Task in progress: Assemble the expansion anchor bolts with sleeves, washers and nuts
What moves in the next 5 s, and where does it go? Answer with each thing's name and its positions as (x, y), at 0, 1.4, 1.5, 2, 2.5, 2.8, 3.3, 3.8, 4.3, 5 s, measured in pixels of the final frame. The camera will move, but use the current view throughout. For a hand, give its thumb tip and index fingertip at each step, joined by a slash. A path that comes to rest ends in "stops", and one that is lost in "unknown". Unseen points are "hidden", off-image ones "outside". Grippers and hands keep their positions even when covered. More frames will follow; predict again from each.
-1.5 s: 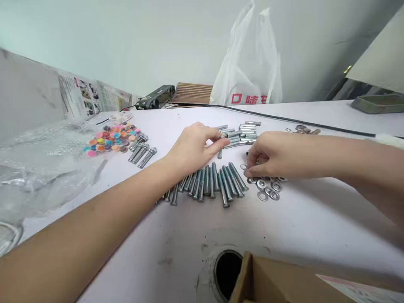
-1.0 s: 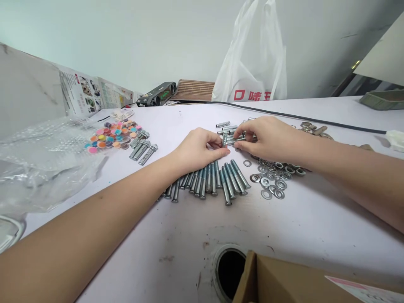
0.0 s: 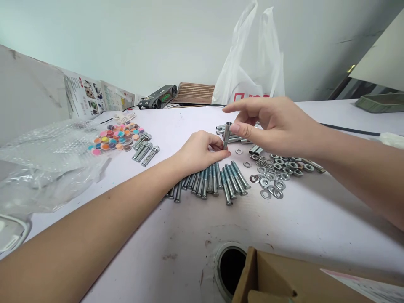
silver expansion sleeve: (227, 134) (224, 147) stops
flat steel washer: (239, 151) (224, 143) stops
small split lock washer: hidden hidden hidden hidden (262, 151) (226, 136) (225, 139) (226, 141) stops
right hand: (231, 128)/(223, 112) (267, 163)/(277, 163) (266, 160)/(277, 161) (267, 162)/(264, 160) (260, 151)/(269, 150) (228, 139)/(228, 135) (229, 144)/(227, 143) (239, 133)/(238, 129) (254, 146)/(257, 144) (272, 146)/(286, 148)

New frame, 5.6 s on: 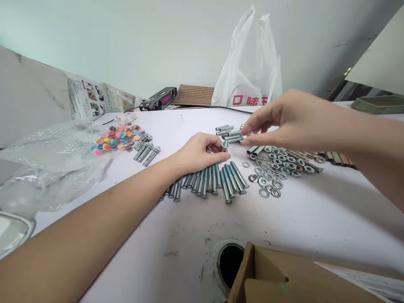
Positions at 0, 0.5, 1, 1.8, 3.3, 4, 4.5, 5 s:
silver threaded anchor bolt: (225, 149) (226, 151) (226, 149) (225, 149) (155, 137) stops
silver expansion sleeve: (225, 150) hidden hidden (225, 150) hidden (153, 138) stops
steel hex nut: (243, 130) (235, 135) (227, 140) (225, 140) (158, 132) stops
silver threaded anchor bolt: (240, 174) (240, 174) (240, 174) (240, 174) (239, 174) (234, 147) (221, 144) (221, 141)
left hand: (232, 158)/(225, 158) (232, 157)/(228, 157) (233, 159)/(224, 161) (232, 158)/(222, 160) (164, 141)/(153, 141) (228, 128)/(223, 144) (227, 140)/(223, 147) (224, 149)/(214, 157)
right hand: (246, 143)/(246, 139) (230, 145)/(221, 152) (224, 152)/(223, 139) (238, 118)/(245, 153) (236, 172)/(264, 183) (235, 152)/(255, 162) (240, 139)/(239, 137) (240, 145)/(247, 145)

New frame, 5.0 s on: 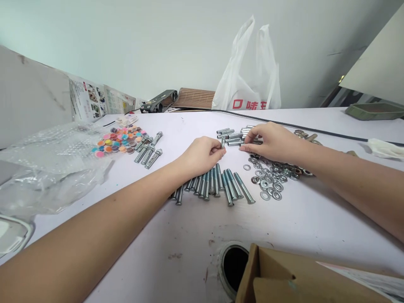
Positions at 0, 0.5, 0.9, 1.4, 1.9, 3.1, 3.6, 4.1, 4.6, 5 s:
silver expansion sleeve: (251, 141) (236, 140) (233, 138) (226, 145) (225, 146) (225, 151) stops
flat steel washer: (247, 167) (247, 167) (247, 167) (247, 167) (245, 167) (225, 146) stops
left hand: (226, 152)/(216, 160) (227, 154)/(220, 163) (228, 154)/(225, 161) (228, 157)/(218, 163) (235, 154)/(230, 147) (233, 155)/(228, 159) stops
right hand: (241, 148)/(247, 148) (231, 139)/(231, 142) (229, 141)/(229, 142) (243, 127)/(248, 134) (246, 169)/(252, 172) (272, 173)/(270, 174) (267, 165)/(287, 167) (276, 170)/(278, 174) (274, 175)/(271, 179) (273, 175)/(274, 176)

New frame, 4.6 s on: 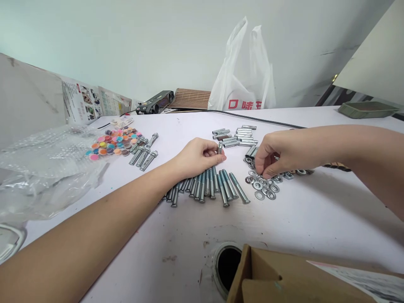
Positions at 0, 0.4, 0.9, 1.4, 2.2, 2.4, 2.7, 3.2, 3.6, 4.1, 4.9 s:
small split lock washer: hidden hidden (264, 167) (220, 139) (223, 141) (219, 143) (220, 145) stops
steel hex nut: hidden hidden hidden hidden hidden hidden hidden hidden hidden (266, 156) (222, 143)
right hand: (269, 174)/(266, 179) (268, 175)/(269, 176) (266, 168)/(278, 171) (222, 141)/(228, 145) (223, 144)/(224, 146) (229, 136)/(230, 143) (256, 134)/(262, 137) (276, 156)/(274, 154) (272, 155)/(273, 153) (270, 159)/(274, 156) (231, 150)/(222, 148)

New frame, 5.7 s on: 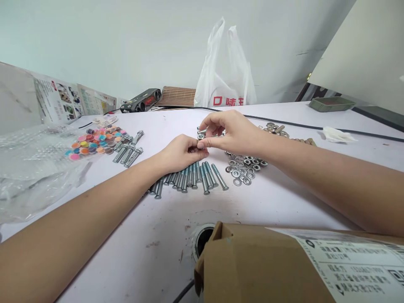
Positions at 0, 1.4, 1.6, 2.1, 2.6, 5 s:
left hand: (209, 155)/(204, 159) (209, 154)/(195, 160) (209, 155)/(200, 160) (209, 154)/(200, 160) (209, 154)/(199, 160) (208, 153)/(204, 158)

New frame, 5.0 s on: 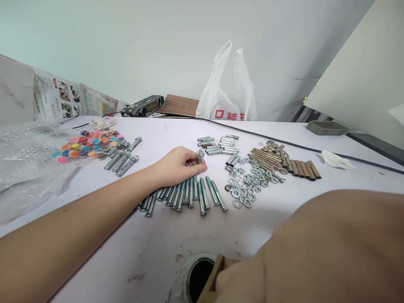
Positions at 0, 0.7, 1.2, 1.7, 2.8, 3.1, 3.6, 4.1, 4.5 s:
silver threaded anchor bolt: (200, 159) (155, 140) (136, 147) (133, 147) stops
silver expansion sleeve: (200, 160) hidden hidden (132, 149) stops
steel hex nut: (201, 153) (158, 134) (138, 141) stops
silver threaded anchor bolt: (219, 195) (219, 195) (219, 195) (218, 199) (205, 152) (200, 150) stops
silver expansion sleeve: hidden hidden hidden hidden hidden (212, 152) (214, 149) (208, 146) (204, 140)
left hand: (208, 168)/(203, 172) (166, 146)/(150, 152) (144, 152)/(129, 151) (209, 169)/(195, 177) (207, 157)/(207, 154) (204, 161)/(201, 159) stops

